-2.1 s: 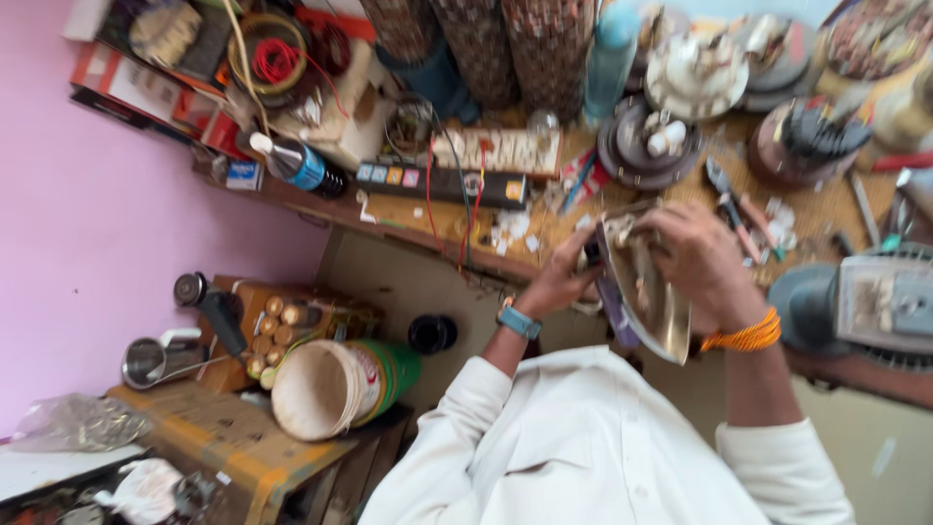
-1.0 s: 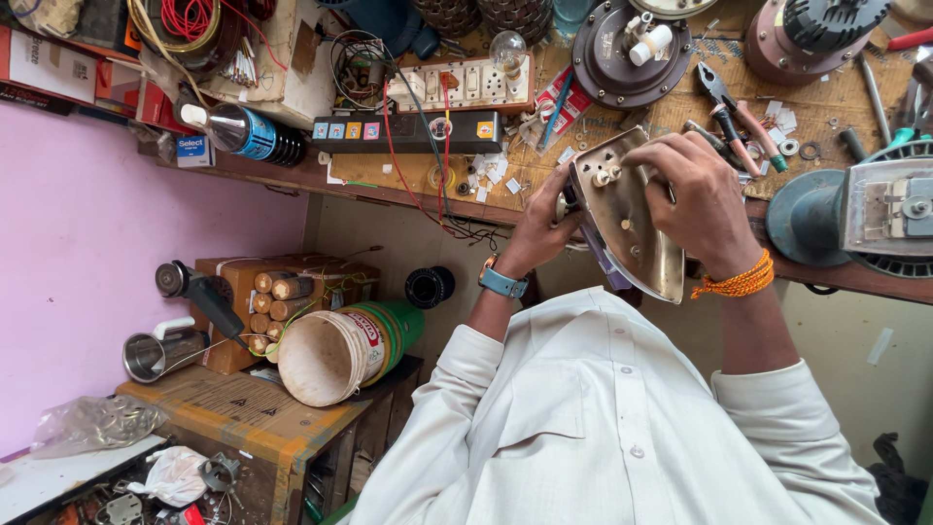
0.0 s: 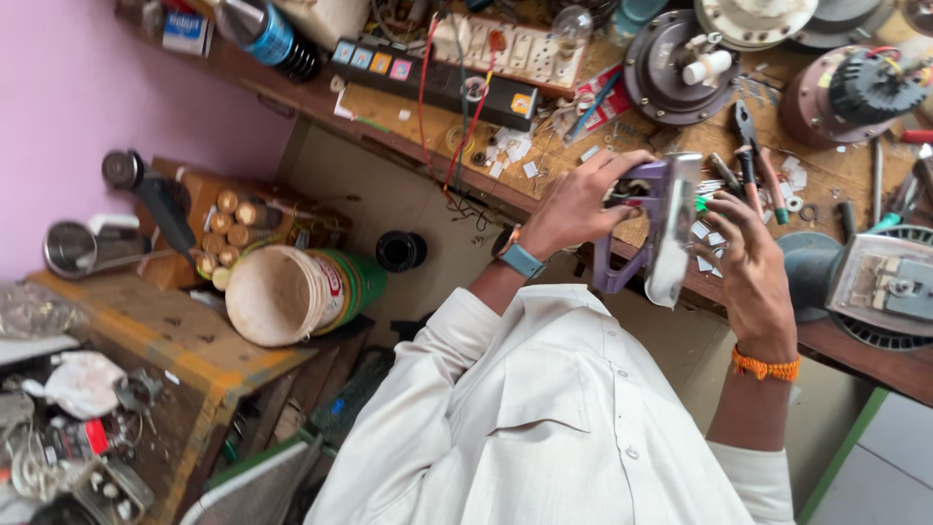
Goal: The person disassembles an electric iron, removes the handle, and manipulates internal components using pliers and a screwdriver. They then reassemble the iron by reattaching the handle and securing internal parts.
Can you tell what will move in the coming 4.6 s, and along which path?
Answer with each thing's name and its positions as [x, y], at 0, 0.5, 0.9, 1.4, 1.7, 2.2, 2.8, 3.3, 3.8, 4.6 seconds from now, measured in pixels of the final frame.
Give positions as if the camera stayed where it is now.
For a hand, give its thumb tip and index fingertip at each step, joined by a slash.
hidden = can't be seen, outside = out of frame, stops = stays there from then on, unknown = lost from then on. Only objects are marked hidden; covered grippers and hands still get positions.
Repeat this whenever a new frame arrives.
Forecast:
chrome iron cover shell: [672, 229] [719, 199] [688, 201] [716, 203] [729, 203] [686, 194] [661, 190] [617, 181] [546, 161] [596, 165]
purple iron handle: [627, 226] [658, 210] [638, 210] [650, 211] [659, 210] [627, 198] [593, 187] [555, 184] [478, 170] [533, 151]
pliers with pink and black grips: [751, 157] [751, 157] [751, 157] [751, 157] [751, 157] [751, 157] [751, 157] [739, 149] [764, 138] [645, 252]
left hand: [633, 213]/[651, 152] [644, 193]/[628, 127] [658, 198]/[616, 138] [670, 202]/[637, 132] [682, 200]/[651, 135] [631, 195]/[603, 136] [606, 237]/[612, 209] [583, 232]/[568, 214] [541, 209]/[543, 168] [572, 214]/[573, 163]
right hand: [728, 229]/[712, 202] [746, 249]/[723, 196] [704, 267]/[707, 195] [718, 272]/[695, 237] [730, 276]/[697, 245] [643, 270]/[722, 208] [609, 267]/[706, 198] [720, 173]/[761, 156] [726, 193]/[759, 151] [670, 333]/[650, 262]

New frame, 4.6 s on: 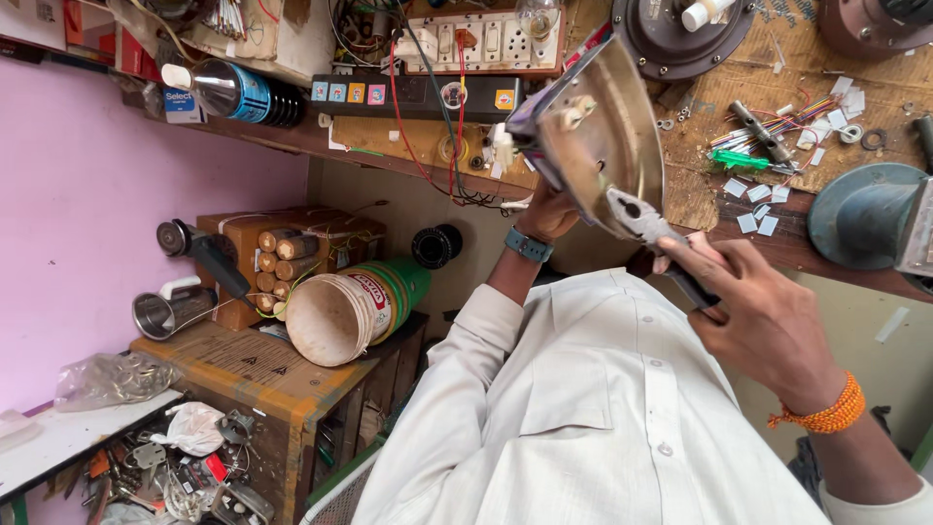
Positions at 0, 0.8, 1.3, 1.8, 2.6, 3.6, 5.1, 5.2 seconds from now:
chrome iron cover shell: [605, 139] [636, 143] [643, 121] [703, 102] [750, 121] [730, 122] [752, 118] [761, 122]
purple iron handle: [534, 139] [568, 152] [570, 140] [642, 127] [686, 135] [575, 129] [557, 128] [554, 126]
pliers with pink and black grips: [663, 245] [695, 263] [871, 166] [784, 114] stops
left hand: [587, 197]/[579, 141] [606, 216]/[599, 152] [623, 193]/[599, 166] [681, 166]/[661, 138] [717, 175]/[705, 155] [590, 181]/[590, 130] [559, 173]/[589, 144] [557, 178]/[589, 156]
right hand: [709, 321]/[673, 251] [733, 335]/[713, 262] [808, 265]/[857, 203] [774, 161]/[780, 122] [766, 201]/[739, 188] [764, 192]/[722, 194] [782, 204]/[760, 197] [790, 205]/[762, 198]

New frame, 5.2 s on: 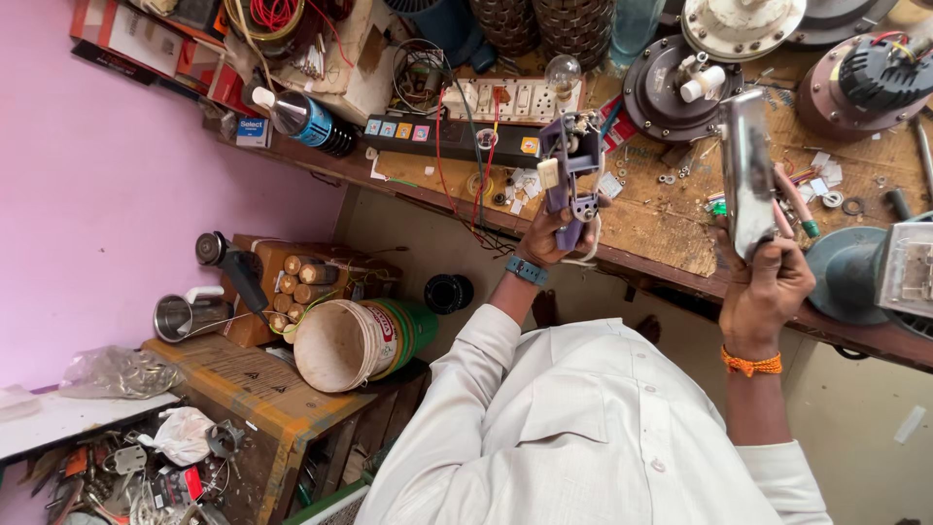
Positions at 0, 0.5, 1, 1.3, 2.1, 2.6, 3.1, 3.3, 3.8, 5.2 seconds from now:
chrome iron cover shell: [748, 172] [780, 209] [799, 237] [761, 252] [650, 219] [560, 230] [556, 234] [592, 240] [666, 268] [693, 233]
purple iron handle: [570, 172] [561, 179] [564, 193] [581, 205] stops
left hand: [569, 215]/[599, 200] [563, 209]/[576, 179] [571, 210]/[573, 188] [570, 216]/[558, 189] [577, 277]/[591, 206] [508, 236]/[584, 188] [508, 260]/[558, 200] [536, 255]/[570, 219] [667, 291]/[650, 218] [686, 225]/[690, 207]
right hand: [776, 243]/[752, 239] [809, 289]/[782, 258] [822, 318]/[799, 284] [774, 323]/[750, 298] [662, 316]/[668, 300] [734, 358]/[732, 344] [902, 406]/[885, 392] outside/[930, 378] [758, 300]/[749, 243] [742, 251]/[721, 220]

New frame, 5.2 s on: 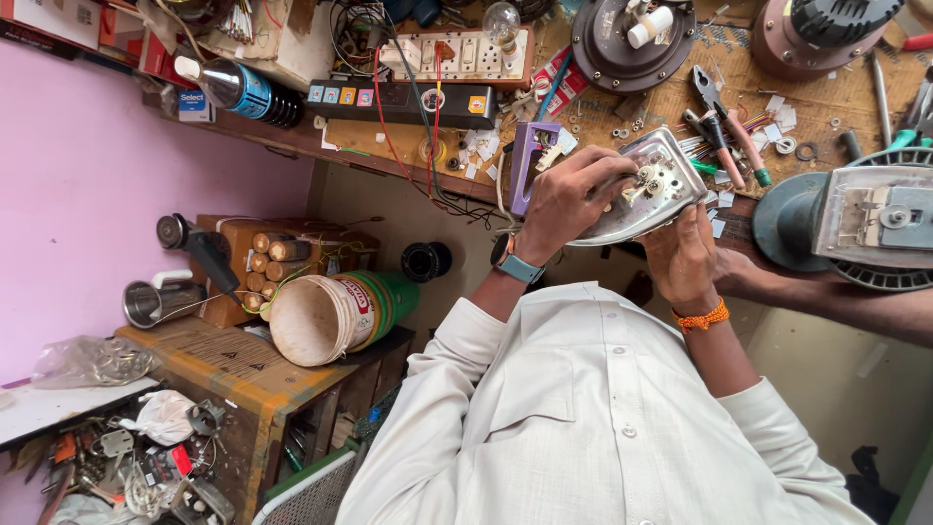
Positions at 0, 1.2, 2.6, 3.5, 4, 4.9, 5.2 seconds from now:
chrome iron cover shell: [641, 190] [597, 218] [633, 203] [584, 181] [597, 193] [608, 182] [622, 187]
left hand: [631, 182]/[634, 163] [582, 197]/[575, 146] [637, 178]/[636, 172] [580, 163]/[577, 155] [601, 170]/[592, 161] [612, 162]/[603, 154] [622, 165]/[618, 160]
right hand: [691, 205]/[672, 174] [651, 204]/[623, 191] [658, 173]/[663, 179] [735, 142]/[741, 123] [620, 172]/[627, 153] [623, 157]/[627, 148] [649, 159]/[653, 164]

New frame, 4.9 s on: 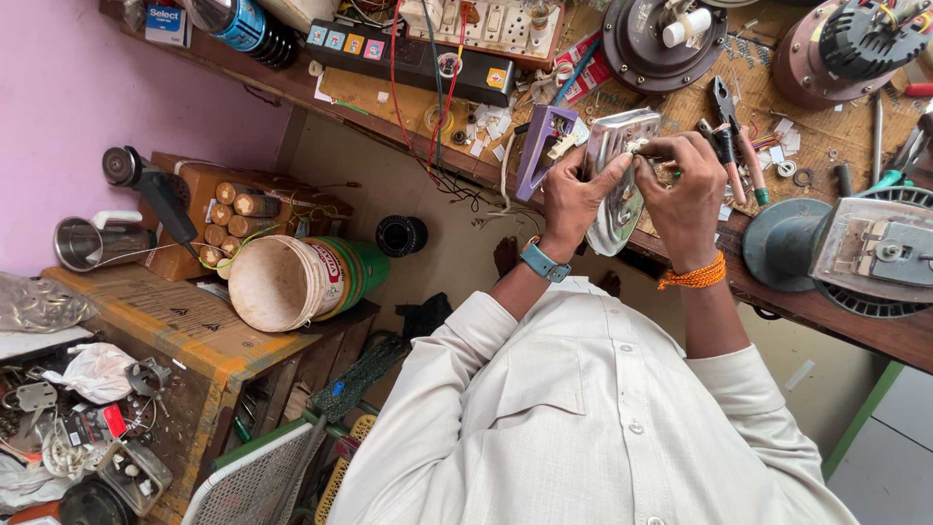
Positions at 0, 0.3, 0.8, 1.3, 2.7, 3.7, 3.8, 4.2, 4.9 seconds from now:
chrome iron cover shell: [620, 179] [632, 187] [616, 164] [627, 177] [626, 160] [640, 183] [641, 189] [634, 178] [642, 140]
left hand: [628, 160]/[616, 150] [636, 165]/[629, 159] [610, 149]/[605, 136] [623, 160]/[618, 148] [623, 144]/[622, 135] [631, 144]/[635, 132] [630, 152]/[633, 136] [616, 138]/[624, 140] [660, 159]/[643, 140]
right hand: [640, 157]/[646, 148] [664, 162]/[667, 168] [651, 153]/[664, 142] [658, 144]/[668, 132] [648, 153]/[654, 136] [652, 147]/[669, 143] [657, 145]/[674, 143] [733, 128]/[720, 138] [666, 156]/[678, 151]

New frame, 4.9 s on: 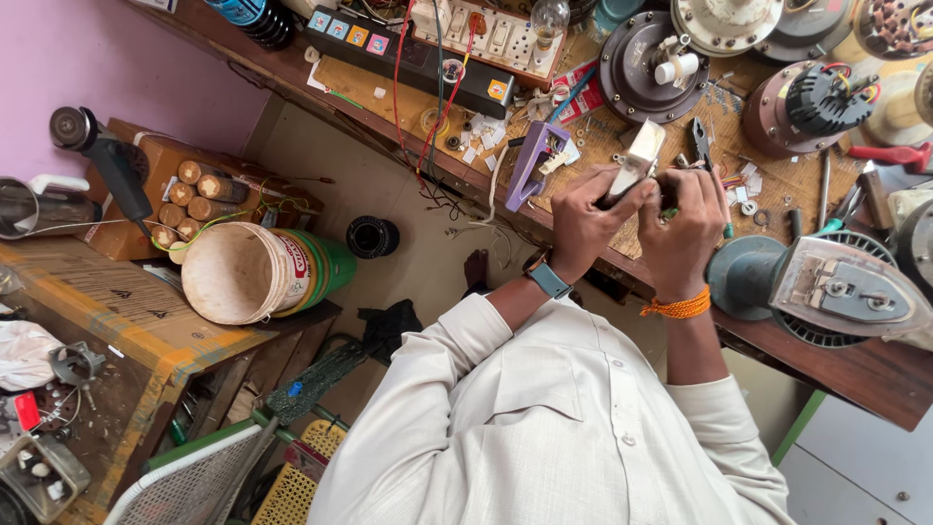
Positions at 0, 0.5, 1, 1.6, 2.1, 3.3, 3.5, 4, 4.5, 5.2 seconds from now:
chrome iron cover shell: [633, 165] [641, 181] [650, 200] [641, 230] [650, 190] [603, 203] [591, 205] [608, 203] [631, 211] [633, 212]
left hand: [649, 184]/[633, 165] [654, 175]/[638, 175] [615, 168]/[627, 173] [619, 196]/[636, 189] [627, 199]/[636, 184] [596, 214]/[607, 187] [587, 213]/[588, 197] [610, 239]/[622, 218] [623, 236]/[614, 211] [623, 226]/[620, 206]
right hand: [653, 182]/[664, 178] [706, 133]/[696, 144] [726, 194]/[706, 168] [697, 202]/[680, 174] [690, 203]/[689, 195] [622, 214]/[623, 209] [616, 213]/[614, 208] [646, 209]/[631, 207] [648, 220]/[642, 218] [645, 223]/[653, 217]

